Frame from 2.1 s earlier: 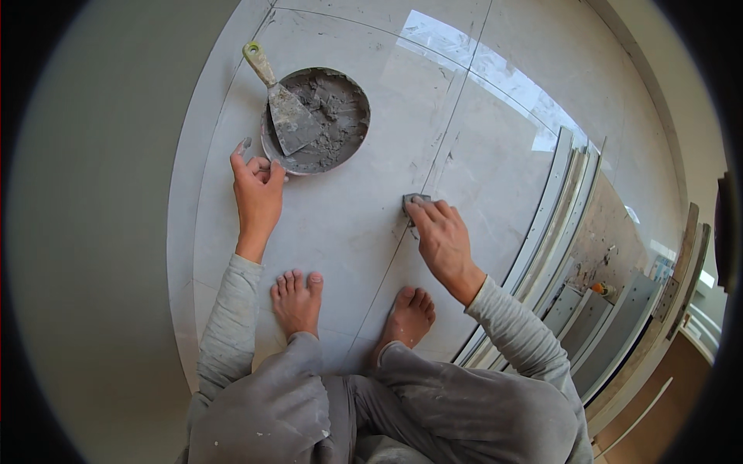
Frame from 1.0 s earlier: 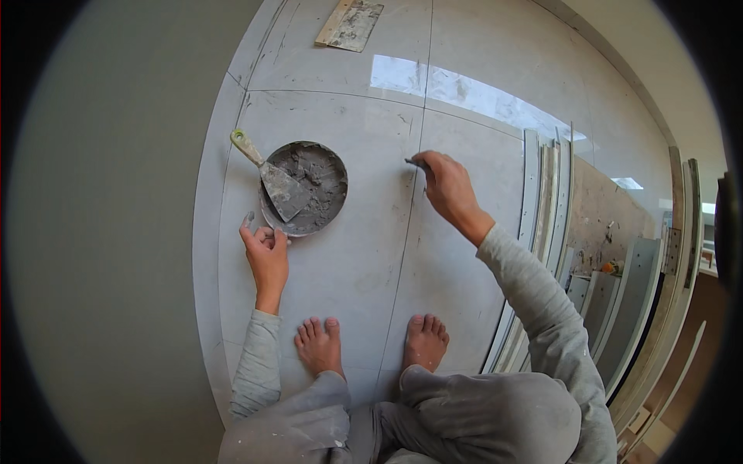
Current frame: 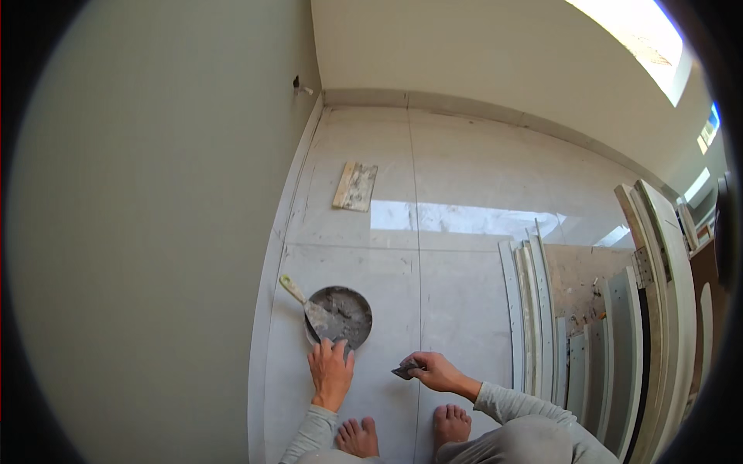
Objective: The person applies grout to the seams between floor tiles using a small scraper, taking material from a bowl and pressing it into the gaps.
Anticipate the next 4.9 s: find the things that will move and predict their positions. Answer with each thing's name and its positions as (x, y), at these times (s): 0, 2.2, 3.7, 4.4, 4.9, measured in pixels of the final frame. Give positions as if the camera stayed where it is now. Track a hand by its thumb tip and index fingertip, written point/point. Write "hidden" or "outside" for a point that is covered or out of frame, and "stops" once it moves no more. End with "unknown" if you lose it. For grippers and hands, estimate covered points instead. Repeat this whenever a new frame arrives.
small dark grout scraper: (405, 371) (379, 314) (389, 319) stops
round bowl of gray grout: (338, 320) (358, 319) stops
green-handled putty knife: (311, 309) (329, 306) stops
left hand: (351, 355)/(343, 344) (356, 355)/(343, 345) (273, 281)/(273, 279) (277, 274)/(278, 260) (267, 339)/(266, 318)
right hand: (410, 371)/(404, 364) (378, 321)/(372, 316) (399, 325)/(390, 315) stops

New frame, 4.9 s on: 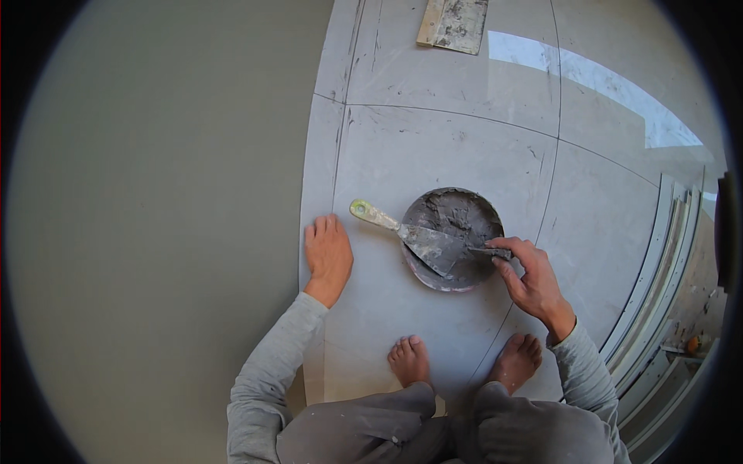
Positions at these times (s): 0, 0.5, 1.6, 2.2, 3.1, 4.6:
small dark grout scraper: (491, 252) (489, 252) (499, 254) (505, 255) (503, 257) (513, 277)
left hand: (335, 238)/(332, 211) (344, 147)/(343, 125) (344, 155)/(344, 126) (340, 180)/(338, 170) (336, 271)/(327, 236) (344, 272)/(330, 231)
right hand: (499, 263)/(494, 243) (497, 264)/(490, 246) (505, 266)/(500, 247) (512, 265)/(505, 245) (510, 267)/(503, 247) (516, 283)/(515, 268)

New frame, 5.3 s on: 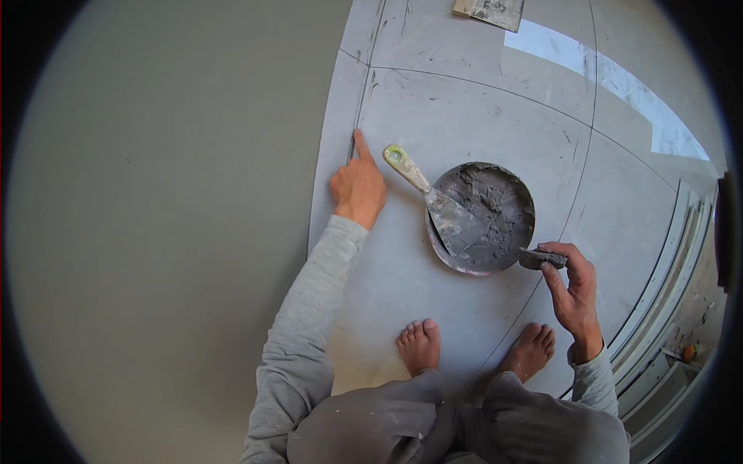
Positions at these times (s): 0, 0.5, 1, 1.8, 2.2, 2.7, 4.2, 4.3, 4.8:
left hand: (370, 177)/(350, 133) (351, 261)/(335, 219) (354, 240)/(340, 198) (344, 285)/(331, 245) (354, 279)/(338, 240) (345, 308)/(330, 271) (350, 272)/(336, 230) (349, 282)/(336, 242) (372, 178)/(350, 140)

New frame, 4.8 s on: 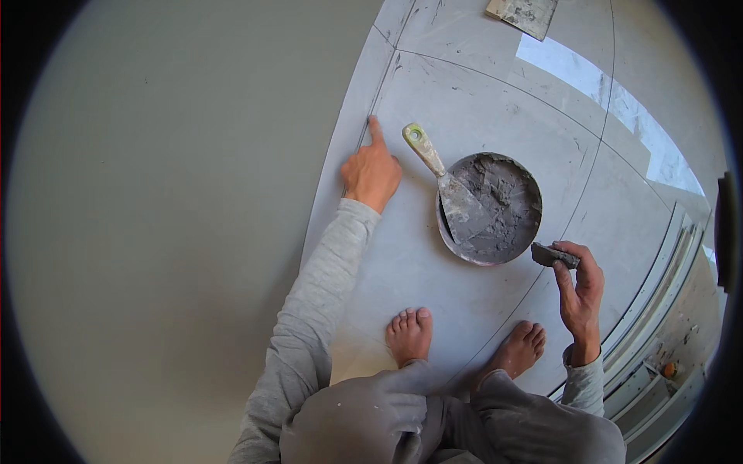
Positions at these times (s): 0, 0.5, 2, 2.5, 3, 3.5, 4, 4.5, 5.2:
small dark grout scraper: (555, 256) (557, 257) (556, 261) (556, 255) (544, 250) (549, 244) (548, 244) (514, 249) (354, 219)
left hand: (384, 159)/(368, 119) (357, 236)/(343, 198) (489, 270)/(496, 245) (477, 258)/(477, 252) (470, 253)/(467, 248) (476, 252)/(476, 246) (359, 250)/(344, 221) (342, 288)/(332, 256) (346, 314)/(336, 289)
right hand: (558, 262)/(559, 247) (559, 262)/(561, 246) (560, 266)/(560, 251) (558, 260)/(560, 245) (549, 256)/(548, 237) (556, 251)/(553, 232) (553, 249)/(552, 230) (519, 256)/(517, 237) (368, 222)/(356, 209)

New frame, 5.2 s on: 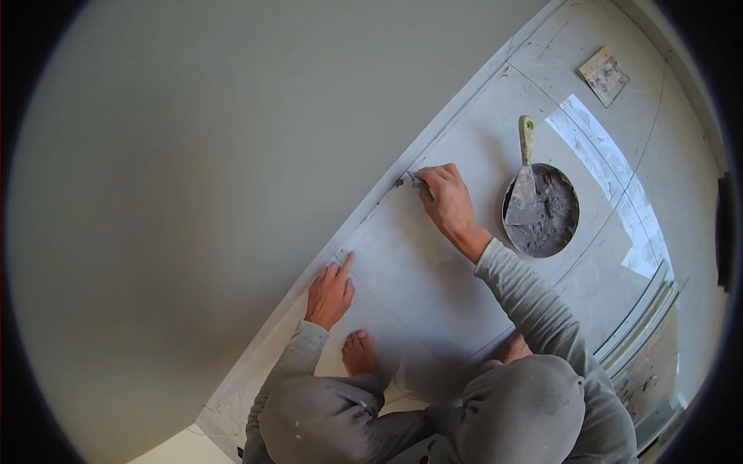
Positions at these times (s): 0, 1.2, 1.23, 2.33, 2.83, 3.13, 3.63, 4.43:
small dark grout scraper: (416, 181) (400, 256) (436, 254) (552, 222) (546, 248) (554, 248) (513, 220) (542, 201)
green-handled putty knife: (526, 169) (526, 169) (526, 169) (526, 169) (528, 173) (542, 150) (530, 151) (507, 199)
left hand: (349, 282)/(349, 252) (360, 305)/(367, 294) (374, 296)/(382, 285) (492, 212)/(498, 191) (520, 187)/(507, 162) (533, 163)/(523, 152) (518, 164)/(511, 144) (495, 230)/(484, 220)
right hand: (427, 189)/(423, 172) (392, 273)/(386, 261) (427, 269)/(425, 257) (553, 235)/(553, 226) (536, 249)/(540, 243) (547, 246)/(546, 242) (514, 235)/(517, 215) (545, 202)/(538, 193)

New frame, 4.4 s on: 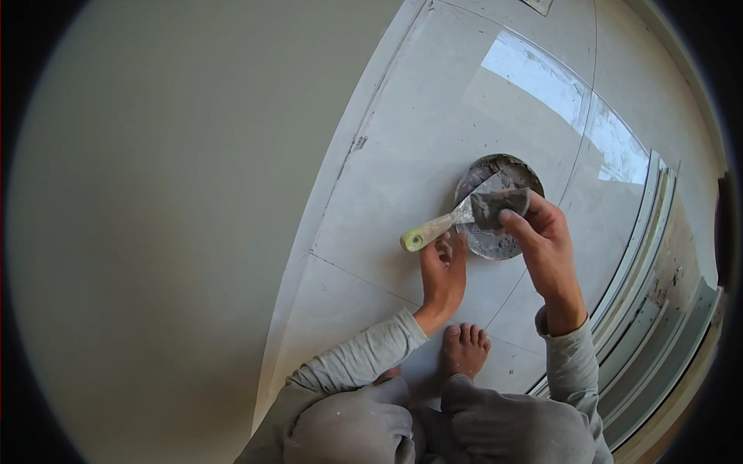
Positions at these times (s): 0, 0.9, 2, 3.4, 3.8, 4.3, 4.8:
small dark grout scraper: (499, 208) (368, 147) (322, 215) (305, 270) (319, 235) (373, 139) (303, 288)
round bowl of gray grout: (499, 206) (522, 219) stops
green-handled putty knife: (461, 215) (500, 251) stops
left hand: (464, 237)/(449, 227) (467, 262)/(471, 251) (356, 314)/(355, 314) (317, 309)/(323, 313) (318, 318)/(319, 317) (315, 313)/(314, 305) (317, 316)/(318, 318)
right hand: (503, 210)/(492, 198) (376, 157)/(373, 147) (336, 223)/(333, 217) (318, 276)/(315, 267) (329, 246)/(325, 229) (379, 158)/(375, 150) (318, 288)/(311, 281)

